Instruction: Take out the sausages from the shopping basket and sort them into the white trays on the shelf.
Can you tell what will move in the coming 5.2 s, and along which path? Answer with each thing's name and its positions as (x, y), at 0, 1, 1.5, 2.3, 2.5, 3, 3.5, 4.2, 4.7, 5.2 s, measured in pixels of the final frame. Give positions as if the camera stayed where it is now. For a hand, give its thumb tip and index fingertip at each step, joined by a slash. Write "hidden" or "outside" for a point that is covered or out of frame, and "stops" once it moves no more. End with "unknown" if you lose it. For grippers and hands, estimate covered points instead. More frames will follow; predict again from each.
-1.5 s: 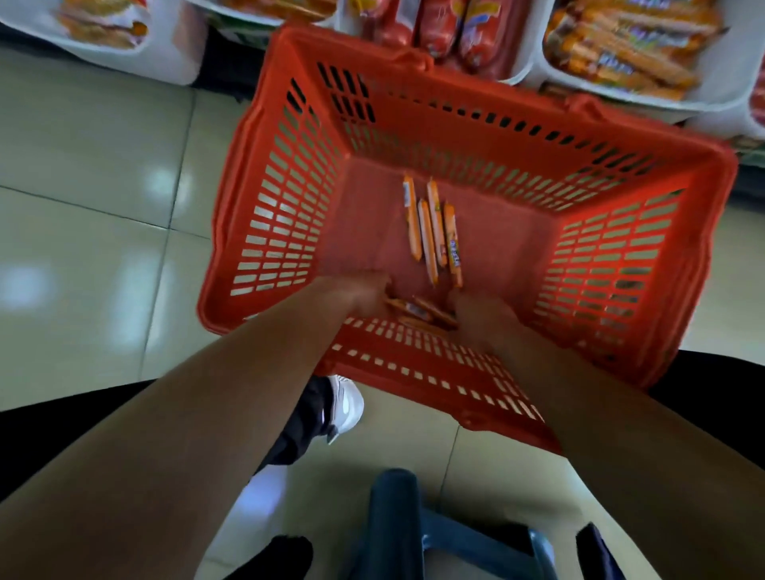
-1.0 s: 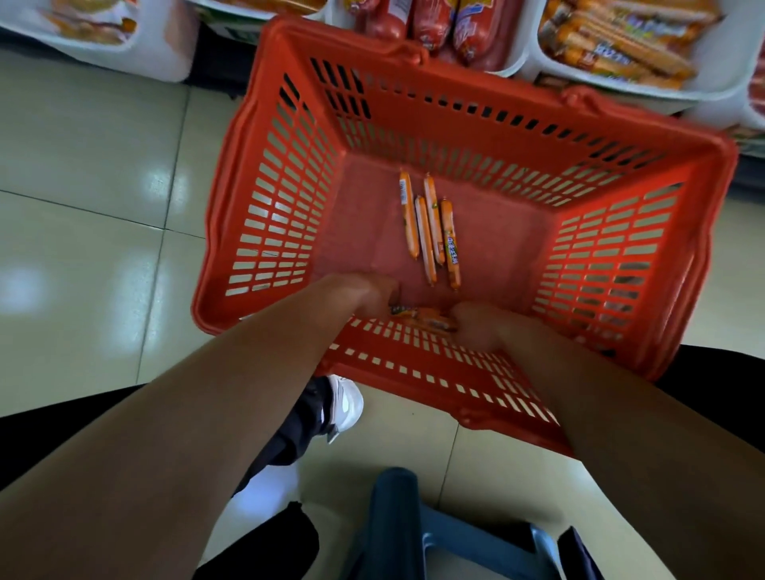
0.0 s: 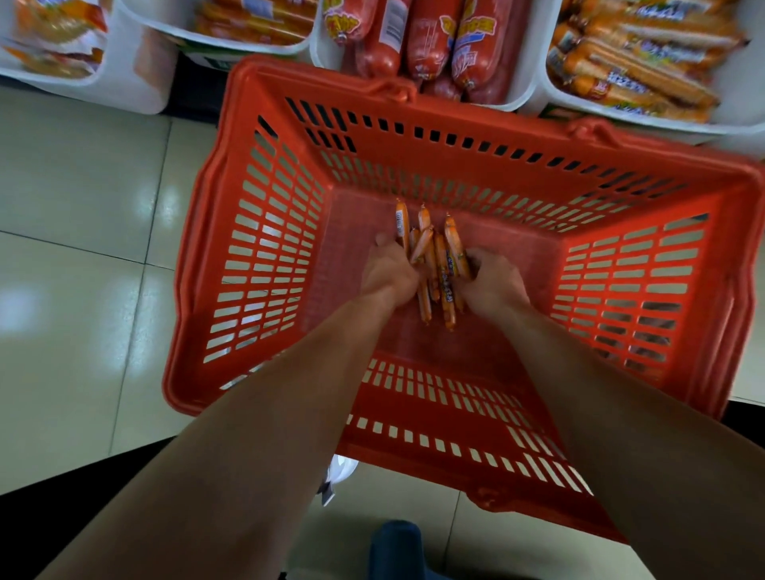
small bunch of thin orange sausages: (412, 254) (376, 263) (349, 253) (355, 175) (388, 105) (430, 73) (472, 78) (481, 79) (494, 73) outside
larger bunch of thin orange sausages: (445, 265) (425, 267) (403, 281) (673, 191) outside (675, 10) (664, 6) (652, 9) (669, 2) (697, 24)
left hand: (433, 263)/(396, 246) (392, 260)/(372, 248) (363, 245)/(346, 232) (366, 215)/(359, 147) (396, 135)/(385, 9) (434, 97)/(439, 15) (475, 100)/(482, 37) (480, 103)/(483, 43) (497, 98)/(500, 29) outside
right hand: (455, 278)/(451, 266) (407, 290)/(442, 267) (411, 307)/(419, 278) (667, 270)/(678, 180) outside (672, 58)/outside (684, 42)/outside (697, 17)/outside outside outside

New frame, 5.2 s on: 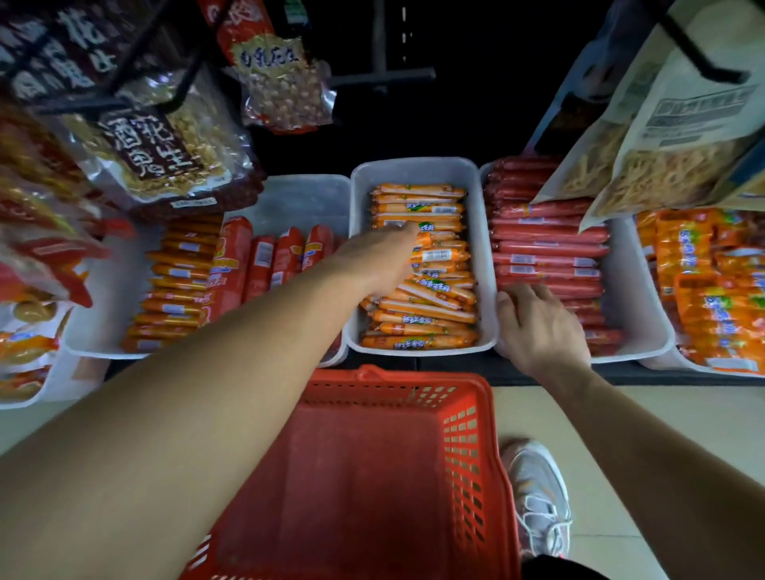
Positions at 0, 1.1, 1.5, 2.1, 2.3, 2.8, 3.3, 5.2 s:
left hand: (412, 263)/(412, 234) (440, 286)/(400, 247) (427, 269)/(412, 230) (422, 308)/(395, 262) (414, 301)/(386, 265) (404, 289)/(381, 266) (418, 282)/(392, 263) (420, 221)/(397, 209)
right hand: (504, 296)/(506, 303) (505, 293)/(510, 313) (503, 292)/(510, 313) (503, 292)/(509, 315) (502, 293)/(507, 302) (410, 295)/(410, 242) (411, 295)/(425, 236) (410, 291)/(421, 205)

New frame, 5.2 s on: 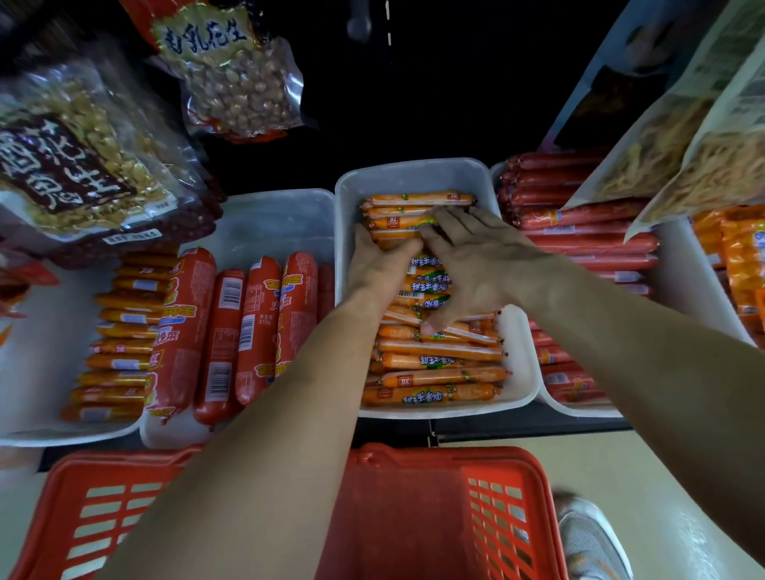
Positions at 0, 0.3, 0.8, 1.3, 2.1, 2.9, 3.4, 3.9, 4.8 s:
left hand: (422, 239)/(393, 225) (421, 228)/(400, 223) (420, 219)/(399, 213) (420, 206)/(391, 200) (420, 282)/(414, 227) (421, 265)/(413, 221) (430, 327)/(384, 274) (413, 347)/(403, 298) (307, 369)/(349, 326)
right hand: (417, 330)/(422, 219) (420, 336)/(416, 216) (422, 325)/(426, 211) (422, 326)/(426, 215) (428, 305)/(442, 232) (452, 274)/(444, 216) (454, 311)/(448, 262) (449, 319)/(431, 281) (370, 366)/(382, 364)

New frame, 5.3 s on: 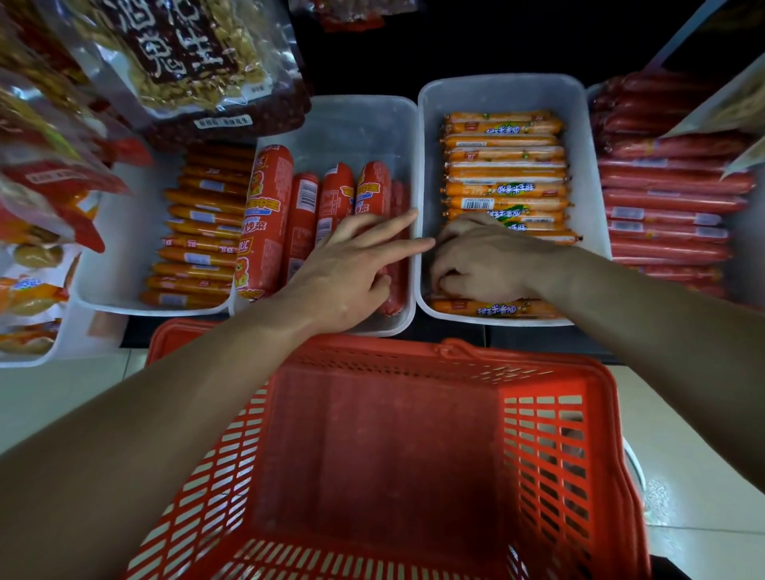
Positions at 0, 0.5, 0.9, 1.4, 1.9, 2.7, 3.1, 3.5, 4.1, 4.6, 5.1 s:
left hand: (382, 275)/(429, 233) (380, 275)/(432, 234) (382, 277)/(431, 233) (384, 278)/(431, 233) (388, 273)/(433, 232) (491, 254)/(472, 202) (470, 245)/(477, 229) (485, 236)/(494, 201) (480, 304)/(481, 283) (493, 283)/(498, 241) (494, 283)/(512, 232)
right hand: (439, 277)/(432, 290) (433, 288)/(425, 300) (431, 290)/(419, 297) (440, 293)/(429, 295) (466, 273)/(428, 249) (495, 248)/(500, 187) (525, 240)/(508, 181) (510, 309)/(505, 264) (515, 304)/(527, 284) (530, 300)/(521, 231) (530, 284)/(518, 223)

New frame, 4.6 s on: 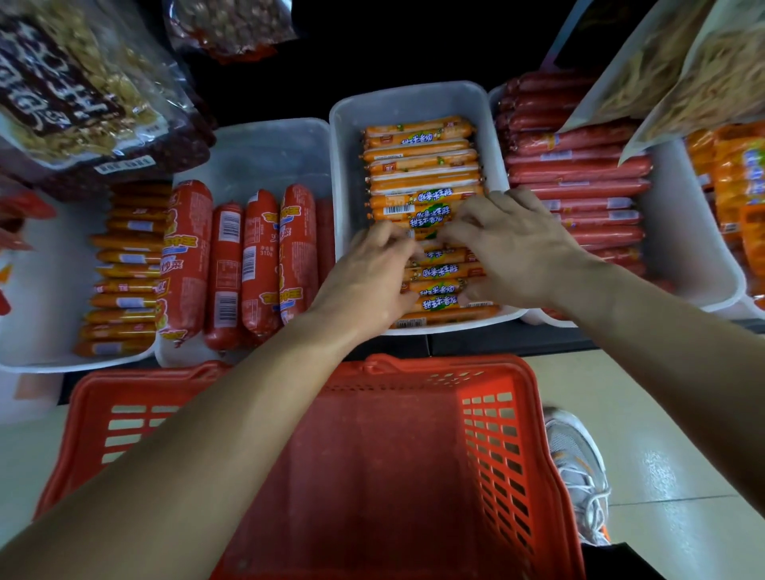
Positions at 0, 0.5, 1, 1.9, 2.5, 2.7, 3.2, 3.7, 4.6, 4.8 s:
thick red sausage: (184, 261) (184, 261) (184, 261) (184, 261) (184, 261) (184, 261) (174, 258) (168, 260) (169, 257) (176, 263)
left hand: (421, 291)/(422, 249) (424, 290)/(436, 238) (430, 239)/(404, 182) (408, 170)/(392, 127) (175, 323)/(179, 283) (142, 368)/(136, 311) (187, 308)/(168, 248) (183, 305)/(162, 248) (178, 304)/(154, 247) (178, 302)/(154, 252)
right hand: (459, 303)/(444, 236) (456, 288)/(441, 229) (445, 232)/(442, 172) (427, 186)/(443, 127) (340, 278)/(346, 217) (279, 330)/(294, 280) (263, 299)/(234, 239) (254, 293)/(260, 250) (245, 302)/(216, 258) (245, 300)/(215, 255)

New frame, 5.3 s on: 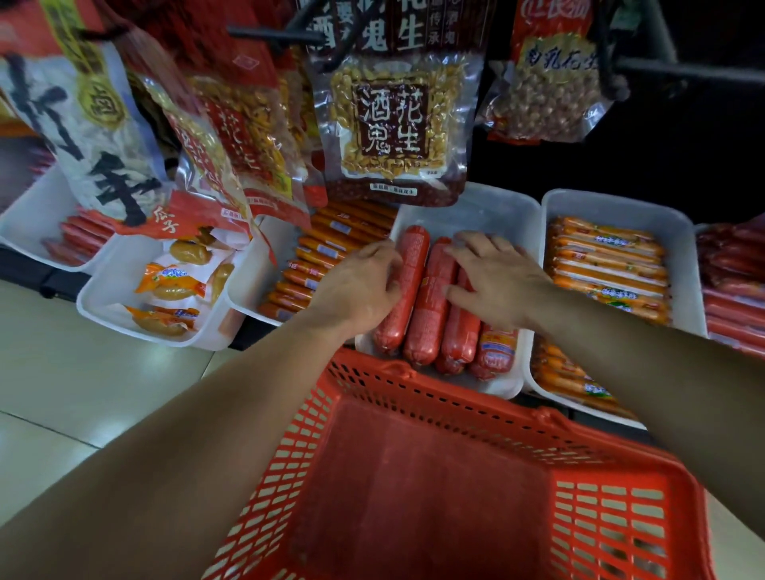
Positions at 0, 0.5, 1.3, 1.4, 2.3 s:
left hand: (396, 280)/(401, 259) (384, 266)/(386, 260) stops
right hand: (445, 286)/(447, 239) (402, 244)/(411, 227) (406, 249)/(426, 234) (428, 250)/(454, 253) (418, 261)/(440, 240)

